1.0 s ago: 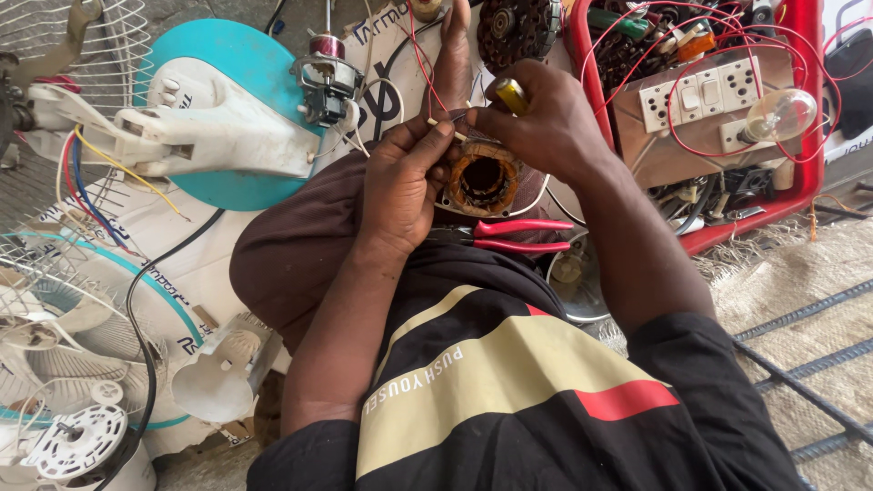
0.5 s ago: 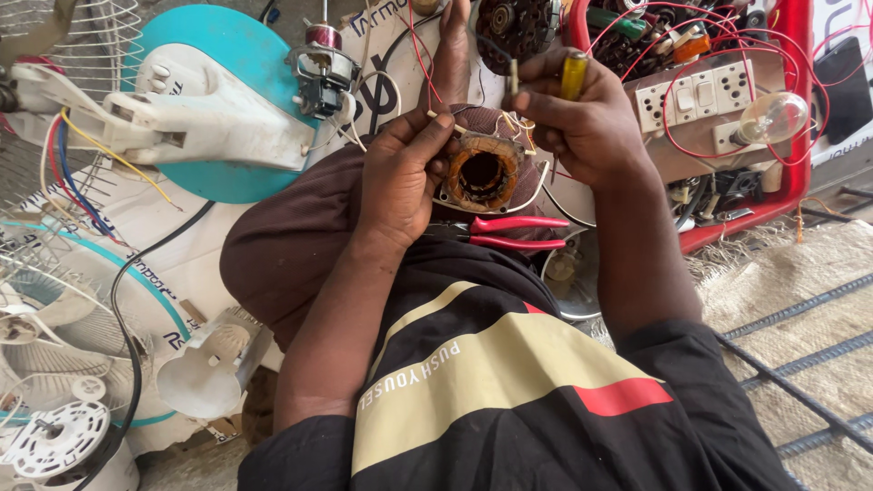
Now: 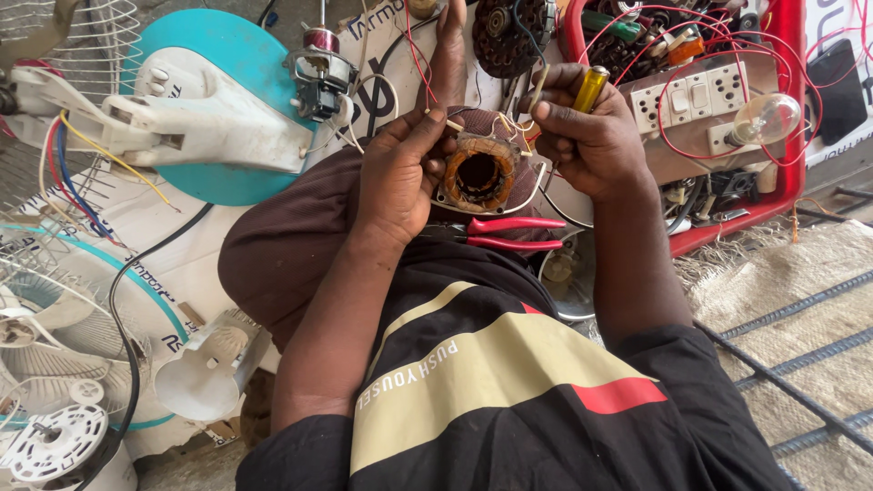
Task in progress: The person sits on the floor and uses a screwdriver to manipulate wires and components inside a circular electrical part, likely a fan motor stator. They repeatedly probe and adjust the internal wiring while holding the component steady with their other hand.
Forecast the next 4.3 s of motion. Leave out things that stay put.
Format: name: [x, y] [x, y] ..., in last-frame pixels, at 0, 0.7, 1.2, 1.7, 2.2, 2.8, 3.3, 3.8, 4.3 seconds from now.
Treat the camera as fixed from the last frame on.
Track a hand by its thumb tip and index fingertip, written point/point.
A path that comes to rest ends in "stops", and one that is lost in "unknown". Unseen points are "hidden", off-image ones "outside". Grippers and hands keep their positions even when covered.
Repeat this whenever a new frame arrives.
yellow-handled screwdriver: [585, 98] [575, 91] [551, 95] [603, 111] [615, 151] [622, 156] [617, 146] [604, 138] [602, 136]
white sleeved lead wire: [539, 85] [518, 96] [512, 97] [564, 97] [589, 125] [609, 125] [600, 114] [580, 112] [581, 108]
left hand: [436, 113]/[443, 113] [433, 116]/[443, 111] [429, 115]/[440, 107] [433, 114]/[448, 114] [439, 118]/[448, 111] [536, 144]/[527, 117] [528, 135]/[522, 108] [513, 126]/[508, 106] [512, 125]/[505, 106]
right hand: [543, 107]/[547, 78] [527, 104]/[532, 92] [512, 104]/[520, 102] [574, 110]/[564, 95] [592, 152]/[584, 133] [599, 159]/[597, 137] [594, 145]/[593, 127] [581, 133]/[579, 121] [580, 130]/[576, 118]

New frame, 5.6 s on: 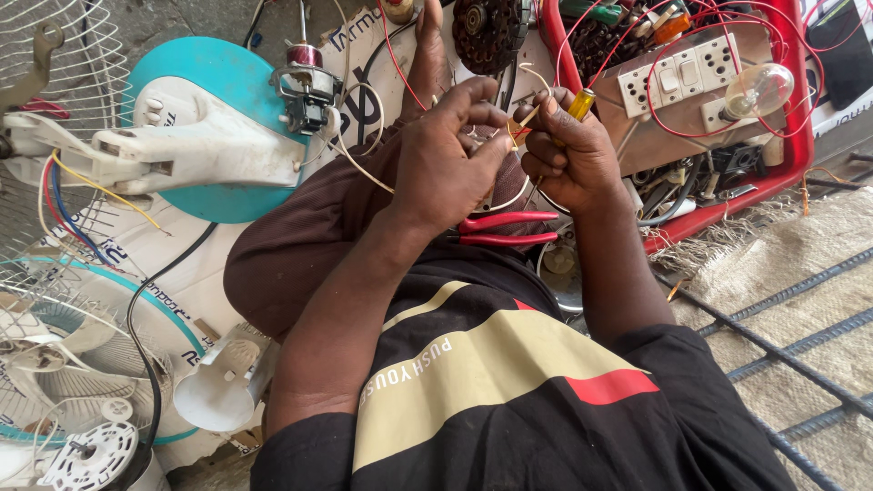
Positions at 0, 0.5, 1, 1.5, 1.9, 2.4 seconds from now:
yellow-handled screwdriver: [576, 113] [569, 108] [570, 107] [570, 106] [564, 101] [552, 119]
white sleeved lead wire: [546, 90] [535, 92] [531, 82] [534, 83] [525, 83] [504, 104]
left hand: [504, 135]/[493, 85] [502, 134]/[502, 92] [500, 133]/[500, 93] [499, 132]/[498, 89] [467, 136]/[458, 84] [430, 144]/[418, 105]
right hand: [556, 105]/[547, 103] [546, 96]/[543, 105] [545, 97]/[538, 103] [548, 97]/[539, 102] [537, 88]/[535, 100] [514, 122]/[507, 117]

